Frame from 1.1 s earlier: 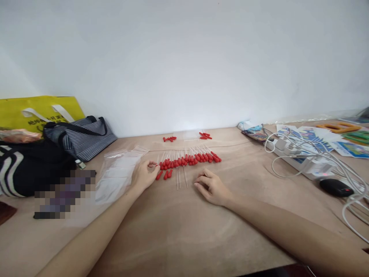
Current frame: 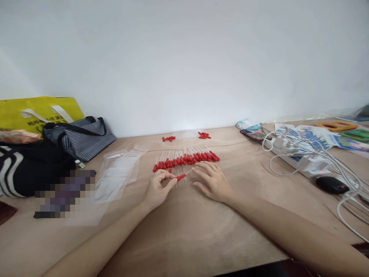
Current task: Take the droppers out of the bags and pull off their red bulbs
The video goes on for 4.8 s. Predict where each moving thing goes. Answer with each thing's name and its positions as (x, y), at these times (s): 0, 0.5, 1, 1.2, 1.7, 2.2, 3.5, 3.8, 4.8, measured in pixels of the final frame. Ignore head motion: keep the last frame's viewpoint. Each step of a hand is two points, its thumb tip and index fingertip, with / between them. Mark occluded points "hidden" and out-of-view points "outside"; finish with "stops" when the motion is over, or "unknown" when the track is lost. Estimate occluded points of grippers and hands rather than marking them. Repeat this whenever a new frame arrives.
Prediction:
red dropper bulb: (181, 177) (186, 185) (185, 190) (187, 190) (187, 194) (176, 190) (158, 178) stops
clear glass dropper tube: (191, 172) (196, 184) (195, 189) (196, 190) (195, 194) (200, 186) (184, 175) stops
left hand: (175, 178)/(175, 180) (186, 189)/(187, 179) (190, 193)/(193, 183) (188, 191)/(193, 187) (185, 196)/(190, 196) (179, 194)/(184, 194) (158, 175)/(158, 179) (155, 174)/(155, 176) (156, 169)/(152, 164)
right hand: (196, 183)/(192, 171) (194, 186)/(193, 184) (192, 191)/(191, 187) (193, 189)/(195, 190) (193, 194)/(195, 193) (200, 188)/(199, 187) (185, 174)/(184, 171) (186, 174)/(184, 173) (202, 179)/(199, 170)

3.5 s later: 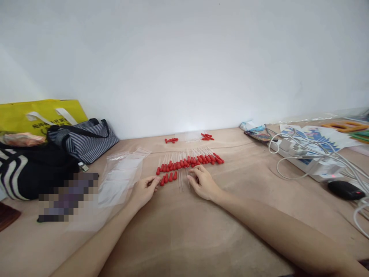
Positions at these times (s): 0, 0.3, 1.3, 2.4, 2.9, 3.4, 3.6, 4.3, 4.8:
red dropper bulb: (158, 171) (158, 171) (158, 168) (188, 187) (188, 190) (189, 193) (188, 194) (154, 171) (158, 178)
clear glass dropper tube: hidden hidden (164, 159) (196, 187) (196, 190) (196, 191) (197, 192) (201, 175) (188, 179)
left hand: (161, 178)/(162, 182) (159, 176)/(158, 179) (159, 172)/(155, 167) (190, 190)/(192, 186) (189, 193)/(190, 192) (189, 194)/(190, 195) (190, 195)/(191, 196) (155, 172)/(156, 168) (161, 175)/(159, 175)
right hand: (189, 177)/(187, 174) (190, 177)/(188, 176) (207, 183)/(203, 173) (198, 189)/(193, 188) (201, 190)/(198, 193) (202, 192)/(200, 194) (201, 193)/(199, 195) (209, 180)/(202, 174) (191, 179)/(189, 177)

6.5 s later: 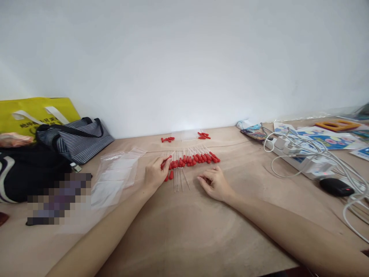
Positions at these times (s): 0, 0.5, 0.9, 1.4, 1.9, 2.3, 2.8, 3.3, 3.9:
red dropper bulb: (163, 164) (184, 185) (182, 189) (183, 190) (182, 191) (170, 178) (148, 177) (152, 177) (154, 178)
clear glass dropper tube: hidden (193, 184) (191, 188) (191, 191) (189, 191) (193, 176) (188, 175) (184, 178) (186, 178)
left hand: (170, 161)/(171, 160) (177, 188)/(182, 187) (185, 192)/(187, 187) (185, 191)/(185, 191) (181, 190)/(184, 193) (166, 180)/(171, 176) (152, 176)/(148, 177) (157, 177)/(155, 177) (155, 169)/(154, 170)
right hand: (200, 178)/(201, 183) (193, 187)/(189, 179) (191, 187)/(186, 185) (192, 189)/(191, 188) (192, 189)/(192, 189) (196, 181)/(190, 175) (193, 177)/(186, 176) (185, 179)/(183, 181) (195, 176)/(193, 180)

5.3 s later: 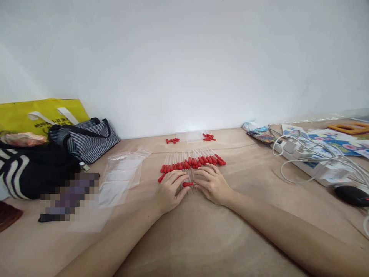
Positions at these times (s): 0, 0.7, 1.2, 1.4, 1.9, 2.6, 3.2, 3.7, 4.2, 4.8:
red dropper bulb: (187, 185) (168, 179) (157, 172) (162, 177) (161, 178) hidden hidden hidden hidden hidden
red dropper bulb: (163, 168) (163, 168) (163, 168) (163, 168) (163, 168) (165, 167) (185, 183) (186, 185) (187, 188) (179, 185)
clear glass dropper tube: (196, 184) (217, 169) (199, 173) (197, 176) (194, 180) (196, 181) hidden hidden hidden hidden
left hand: (188, 187)/(189, 179) (170, 180)/(174, 178) (160, 171)/(160, 165) (167, 176)/(165, 174) (162, 167)/(159, 167) (166, 168)/(166, 167) (186, 185)/(185, 183) (187, 187)/(190, 184) (184, 187)/(189, 189) (177, 183)/(182, 182)
right hand: (196, 186)/(193, 183) (216, 173)/(212, 172) (208, 177)/(199, 174) (204, 178)/(198, 179) (197, 178)/(193, 179) (204, 176)/(201, 163) (196, 184)/(192, 182) (194, 187)/(192, 185) (197, 188)/(196, 188) (201, 182)/(199, 181)

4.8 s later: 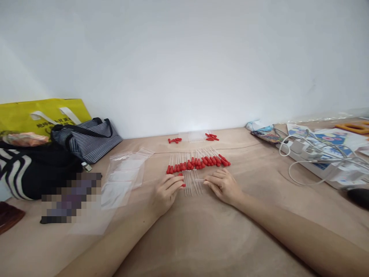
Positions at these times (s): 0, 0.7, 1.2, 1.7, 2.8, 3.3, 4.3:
red dropper bulb: (183, 185) (165, 177) stops
red dropper bulb: (168, 169) (168, 169) (168, 169) (163, 168) (194, 188) (195, 191) (194, 192)
clear glass dropper tube: hidden hidden hidden (166, 157) (200, 187) (201, 190) (201, 191)
left hand: (181, 184)/(186, 183) (173, 173)/(169, 172) (169, 165)/(165, 172) (165, 160)/(162, 165) (195, 190)/(197, 182) (195, 192)/(196, 191) (192, 191)/(195, 194)
right hand: (206, 183)/(203, 182) (207, 180)/(202, 182) (198, 192)/(196, 186) (200, 192)/(198, 185) (202, 190)/(199, 187) (204, 190)/(202, 190) (205, 191)/(203, 191)

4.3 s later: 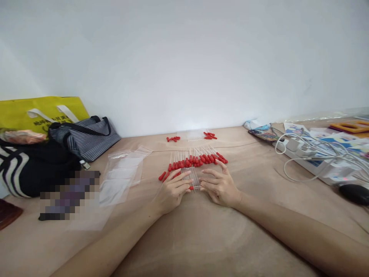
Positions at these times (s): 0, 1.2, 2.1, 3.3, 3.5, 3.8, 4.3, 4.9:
red dropper bulb: (191, 189) (163, 175) (163, 176) hidden hidden hidden hidden hidden
red dropper bulb: (170, 168) (170, 168) (170, 167) (190, 187) (191, 188) (194, 190) (190, 192) (162, 167)
clear glass dropper tube: (198, 188) (202, 176) (200, 179) hidden hidden hidden hidden hidden
clear glass dropper tube: hidden hidden hidden (199, 186) (199, 187) (200, 189) (198, 190) (206, 176)
left hand: (189, 188)/(193, 191) (167, 170)/(165, 172) (170, 163)/(168, 166) (193, 190)/(196, 183) (193, 190)/(196, 186) (192, 192)/(195, 192) (185, 191)/(190, 193) (165, 168)/(161, 165)
right hand: (202, 188)/(200, 188) (207, 175)/(203, 178) (202, 177)/(200, 177) (200, 189)/(197, 186) (202, 188)/(198, 187) (203, 189)/(200, 189) (206, 187)/(202, 188) (210, 174)/(204, 174)

